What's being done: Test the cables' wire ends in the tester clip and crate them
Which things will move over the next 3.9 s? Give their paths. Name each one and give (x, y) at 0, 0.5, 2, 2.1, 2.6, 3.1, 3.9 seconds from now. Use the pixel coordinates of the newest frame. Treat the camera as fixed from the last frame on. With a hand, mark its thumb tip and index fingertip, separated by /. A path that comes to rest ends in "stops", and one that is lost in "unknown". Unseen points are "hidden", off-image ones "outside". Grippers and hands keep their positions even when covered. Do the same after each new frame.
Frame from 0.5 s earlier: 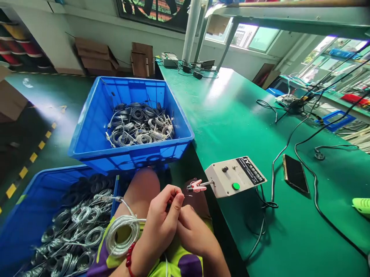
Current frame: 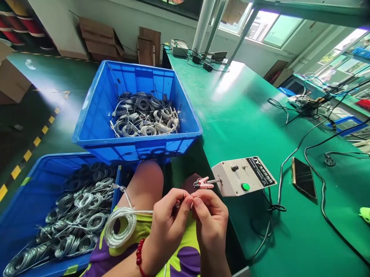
coiled silver-white cable: (121, 227) (129, 225) (128, 224) (128, 224) (128, 224) (130, 221) (138, 210)
left hand: (191, 197)/(192, 204) (205, 216)/(205, 224) (193, 199)/(195, 207) (192, 198)/(194, 205) (192, 204)/(195, 204) (184, 191)/(185, 194) (189, 184)/(191, 185)
right hand: (192, 197)/(189, 199) (199, 197)/(194, 202) (189, 201)/(191, 200) (190, 201)/(191, 200) (196, 201)/(199, 203) (211, 184)/(194, 193) (212, 181)/(203, 179)

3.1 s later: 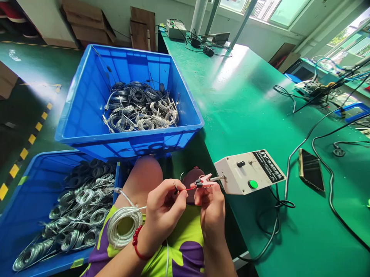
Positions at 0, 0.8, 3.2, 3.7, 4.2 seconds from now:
coiled silver-white cable: (125, 228) (134, 215) hidden (118, 224) (124, 217)
left hand: (185, 191)/(186, 194) (190, 182)/(192, 184) unknown
right hand: (214, 182)/(196, 191) (215, 178)/(205, 176) unknown

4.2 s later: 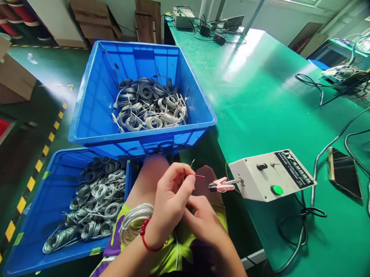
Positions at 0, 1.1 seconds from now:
coiled silver-white cable: (138, 222) (137, 230)
left hand: (194, 175)/(194, 179) (207, 214)/(215, 221)

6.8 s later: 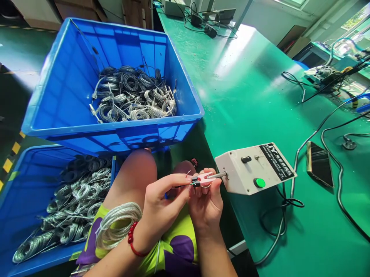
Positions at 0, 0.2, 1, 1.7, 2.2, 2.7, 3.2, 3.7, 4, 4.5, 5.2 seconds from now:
coiled silver-white cable: (119, 225) (118, 226) (113, 230) (113, 229) (115, 228) (114, 228) (115, 229) (116, 227) (116, 227) (116, 225) (123, 223)
left hand: (190, 187)/(194, 182) (189, 186)/(194, 182) (177, 188)/(180, 187) (183, 207)/(193, 207) (190, 210)/(197, 212) (185, 200)/(190, 199) (184, 197)/(187, 195) (184, 197)/(188, 195) (185, 196)/(188, 195) (180, 187)/(184, 185) (186, 186)/(190, 183)
right hand: (220, 179)/(209, 171) (218, 180)/(206, 171) (192, 194)/(188, 197) (191, 200)/(191, 202) (193, 210)/(198, 203) (190, 199)/(185, 199) (191, 193)/(189, 194) (190, 199)/(190, 193) (192, 194)/(189, 195) (218, 176)/(198, 183) (215, 177)/(201, 170)

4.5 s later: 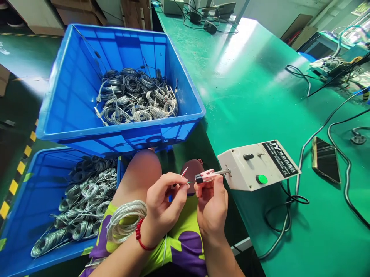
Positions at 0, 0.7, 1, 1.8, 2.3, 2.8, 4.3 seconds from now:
coiled silver-white cable: (126, 221) (132, 219) (131, 219) (128, 221) (128, 219) (128, 218) (131, 208)
left hand: (184, 185)/(188, 183) (190, 184)/(194, 181) (190, 184)/(194, 182) (187, 192)/(192, 191) (188, 198)/(193, 198) (195, 218)/(200, 216) (191, 181)/(197, 178)
right hand: (221, 173)/(202, 181) (218, 175)/(205, 168) (217, 173)/(203, 168) (208, 198)/(200, 203) (198, 199)/(196, 198) (195, 194)/(192, 196) (216, 175)/(203, 169)

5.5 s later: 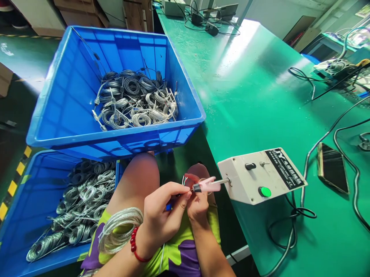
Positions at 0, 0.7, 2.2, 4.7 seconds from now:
coiled silver-white cable: (120, 229) (117, 231) (111, 242) (63, 231)
left hand: (186, 194)/(191, 195) (176, 198)/(177, 195) (170, 220)/(172, 213) (64, 218)/(65, 218)
right hand: (194, 185)/(189, 178) (189, 189)/(181, 190) (178, 202)/(175, 202) (94, 228)/(109, 217)

